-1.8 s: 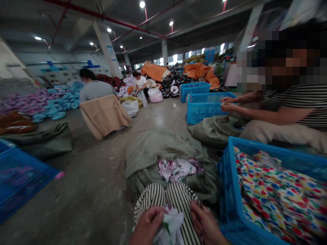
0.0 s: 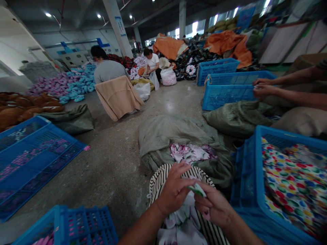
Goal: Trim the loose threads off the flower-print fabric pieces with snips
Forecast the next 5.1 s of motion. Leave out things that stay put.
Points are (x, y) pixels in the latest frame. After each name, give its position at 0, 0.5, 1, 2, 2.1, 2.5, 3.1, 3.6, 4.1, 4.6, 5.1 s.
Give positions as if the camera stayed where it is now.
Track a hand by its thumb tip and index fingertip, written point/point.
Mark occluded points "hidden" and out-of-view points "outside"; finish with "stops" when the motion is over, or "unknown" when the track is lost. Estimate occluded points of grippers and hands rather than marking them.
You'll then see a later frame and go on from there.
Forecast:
white flower-print fabric pieces: (189, 208) (191, 197) (189, 199) (193, 205) (193, 203) (196, 202) (197, 203) (196, 204) (191, 208) (189, 198) (190, 196)
left hand: (189, 189)/(196, 182) (190, 176)/(186, 183) (193, 180)/(192, 179) (194, 182)/(193, 184) (190, 180)/(192, 183) (193, 189)/(198, 191) (195, 193)/(202, 194) (194, 187)/(199, 191) (192, 179)/(192, 185) (180, 176)/(184, 177) (190, 177)/(185, 179)
right hand: (192, 180)/(194, 188) (198, 176)/(199, 178) (197, 179)/(200, 184) (212, 177)/(209, 178) (214, 187)/(206, 184) (200, 188)/(192, 187) (201, 191)/(200, 199) (211, 181)/(204, 183) (198, 189)/(208, 198) (205, 182)/(208, 189) (202, 180)/(202, 188)

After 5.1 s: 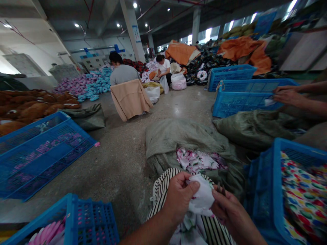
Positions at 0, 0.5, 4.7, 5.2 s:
small dark thread snips: (220, 190) (215, 197) hidden hidden
left hand: (200, 183)/(194, 184) (190, 168)/(188, 178) unknown
right hand: (211, 188)/(211, 197) (201, 198)/(208, 180) (248, 131)/(230, 135) (232, 158)/(217, 155)

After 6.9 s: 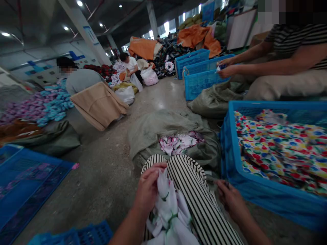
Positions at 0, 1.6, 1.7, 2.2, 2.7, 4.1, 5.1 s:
white flower-print fabric pieces: (169, 208) (168, 193) (166, 197) (168, 189) (165, 196) (165, 189) (172, 178)
small dark thread snips: hidden (204, 166) (187, 168) (184, 165) (189, 164) (186, 171) (198, 175)
left hand: (160, 171)/(165, 170) (164, 170)/(165, 174) (167, 173)/(170, 176) (165, 168)/(164, 168) (164, 174)/(165, 175) (161, 180)/(167, 175) (155, 181)/(161, 185)

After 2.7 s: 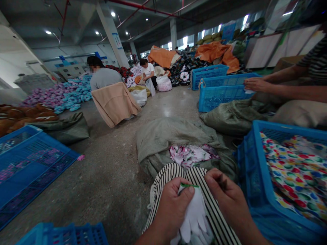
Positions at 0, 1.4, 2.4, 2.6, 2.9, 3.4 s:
white flower-print fabric pieces: (194, 214) (197, 207) (202, 195) (201, 196) (196, 201) (197, 195)
small dark thread snips: (223, 182) (218, 190) (233, 199) (232, 196) (231, 185) (222, 192)
left hand: (194, 188)/(192, 190) (190, 195)/(200, 190) (184, 194)/(193, 201) (187, 195)/(194, 192) (191, 183)/(192, 187) (189, 171)/(191, 174)
right hand: (208, 177)/(208, 184) (218, 185)/(206, 185) (213, 193)/(216, 196) (212, 192)/(215, 193) (214, 179)/(211, 176) (208, 186)/(204, 184)

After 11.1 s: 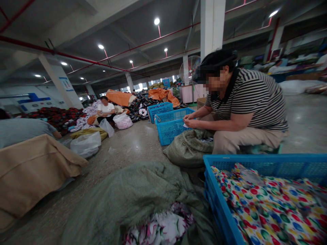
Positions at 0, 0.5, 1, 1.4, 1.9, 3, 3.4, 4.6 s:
right hand: (195, 135)/(182, 138) (227, 84)/(223, 88) outside unknown

